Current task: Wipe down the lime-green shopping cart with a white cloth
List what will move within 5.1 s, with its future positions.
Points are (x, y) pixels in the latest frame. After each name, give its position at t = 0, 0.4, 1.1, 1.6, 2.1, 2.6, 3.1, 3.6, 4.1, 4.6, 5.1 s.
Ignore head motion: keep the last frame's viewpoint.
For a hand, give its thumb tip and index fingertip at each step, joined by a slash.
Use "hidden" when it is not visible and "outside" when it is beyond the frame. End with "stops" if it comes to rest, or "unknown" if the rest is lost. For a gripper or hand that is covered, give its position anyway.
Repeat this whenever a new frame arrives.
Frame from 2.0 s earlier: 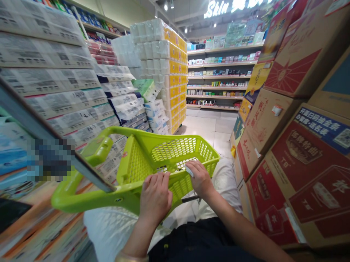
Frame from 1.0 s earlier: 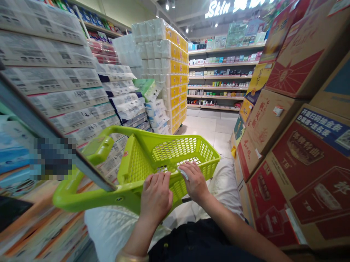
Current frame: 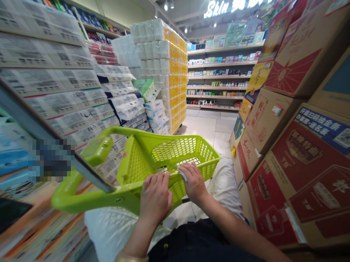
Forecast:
lime-green shopping cart: (153, 164) (153, 164) (153, 164) (153, 164) (153, 163) (156, 162) (156, 162) (156, 163) (161, 164) stops
white cloth: (183, 175) (187, 173) (192, 171) (194, 170) (190, 173) (187, 174) (196, 171) (207, 168) (207, 172) (208, 172) (205, 174)
left hand: (165, 187)/(170, 174) (165, 188)/(170, 174) (165, 188)/(170, 173) (166, 188)/(171, 174) (162, 187)/(168, 174) (174, 185)/(178, 167) (176, 184)/(180, 168) (180, 187)/(181, 168) (179, 190)/(181, 171) stops
right hand: (186, 175)/(178, 168) (190, 174)/(181, 166) (196, 172)/(186, 165) (195, 171)/(187, 164) (194, 173)/(184, 166) (190, 174)/(182, 167) (198, 172)/(191, 164) (207, 171)/(201, 162) (208, 174)/(201, 165) (210, 176)/(202, 166) (207, 177)/(199, 168)

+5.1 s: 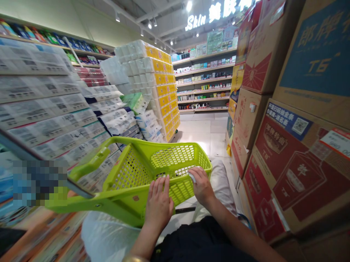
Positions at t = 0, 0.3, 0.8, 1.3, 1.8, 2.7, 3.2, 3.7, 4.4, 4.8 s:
white cloth: (192, 177) (189, 179) (189, 179) (185, 181) (183, 181) (189, 177) (197, 174) (200, 174) (193, 178) (192, 179)
right hand: (195, 180)/(186, 172) (192, 180)/(184, 173) (192, 180)/(184, 173) (189, 182)/(179, 175) (189, 182)/(179, 174) (192, 181)/(183, 172) (199, 178)/(191, 170) (202, 177)/(193, 169) (196, 180)/(187, 172) (197, 180)/(187, 172)

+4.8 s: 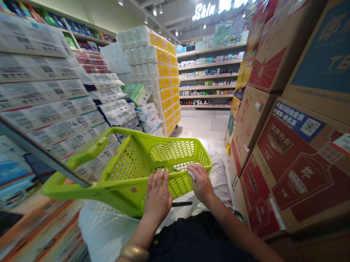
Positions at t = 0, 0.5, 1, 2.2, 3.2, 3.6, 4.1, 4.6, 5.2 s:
white cloth: (191, 174) (193, 174) (195, 178) (188, 181) (191, 180) (194, 178) (196, 178) (190, 180) (191, 173)
right hand: (196, 176)/(187, 168) (197, 181)/(188, 174) (198, 179)/(189, 175) (192, 181)/(183, 179) (197, 182)/(188, 177) (198, 180)/(189, 175) (199, 180)/(191, 175) (195, 182)/(186, 177) (197, 177)/(187, 167)

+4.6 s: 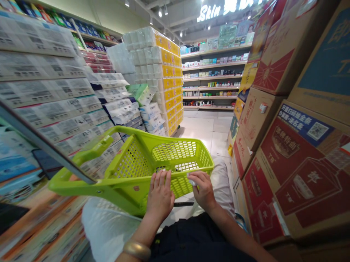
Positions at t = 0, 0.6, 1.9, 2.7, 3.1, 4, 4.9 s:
lime-green shopping cart: (150, 164) (151, 165) (157, 156) (168, 154) (173, 154) (170, 155) (168, 156)
white cloth: (192, 180) (193, 174) (198, 171) (191, 181) (183, 188) (185, 184) (191, 177)
left hand: (170, 190)/(170, 172) (170, 190)/(171, 172) (162, 180)/(167, 164) (178, 191)/(181, 175) (175, 185)/(179, 179) (171, 190)/(173, 187) (166, 194)/(170, 188)
right hand: (197, 182)/(188, 178) (199, 178)/(189, 168) (203, 175)/(194, 166) (197, 181)/(186, 175) (192, 186)/(180, 180) (192, 186)/(180, 179) (196, 183)/(184, 175)

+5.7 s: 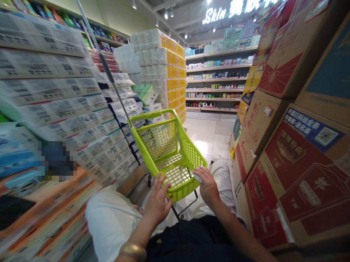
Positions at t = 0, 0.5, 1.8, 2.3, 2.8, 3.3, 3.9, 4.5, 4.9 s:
white cloth: (197, 177) (195, 179) (199, 173) (199, 174) (195, 177) (197, 176) (182, 189) (184, 187) (181, 190)
right hand: (202, 183)/(190, 173) (199, 183)/(188, 175) (203, 179)/(195, 179) (202, 177)/(192, 171) (198, 180)/(188, 174) (200, 179)/(190, 174) (189, 188)/(178, 183) stops

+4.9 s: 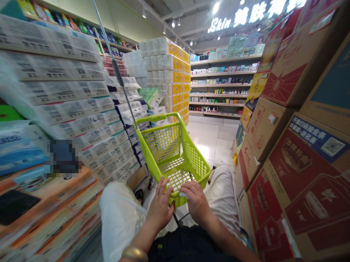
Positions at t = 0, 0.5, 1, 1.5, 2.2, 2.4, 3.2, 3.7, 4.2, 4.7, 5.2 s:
white cloth: (183, 194) (183, 194) (182, 195) (184, 195) (198, 183) (183, 196) (195, 184) (198, 183) (201, 181) (201, 181) (212, 183)
right hand: (191, 193)/(180, 188) (191, 193)/(180, 187) (190, 194)/(179, 188) (191, 194)/(180, 189) (200, 186)/(191, 180) (190, 195)/(179, 189) (197, 188)/(188, 181) (201, 187)/(191, 180) (203, 185)/(194, 178) (205, 183)/(196, 177) (212, 183)/(208, 180)

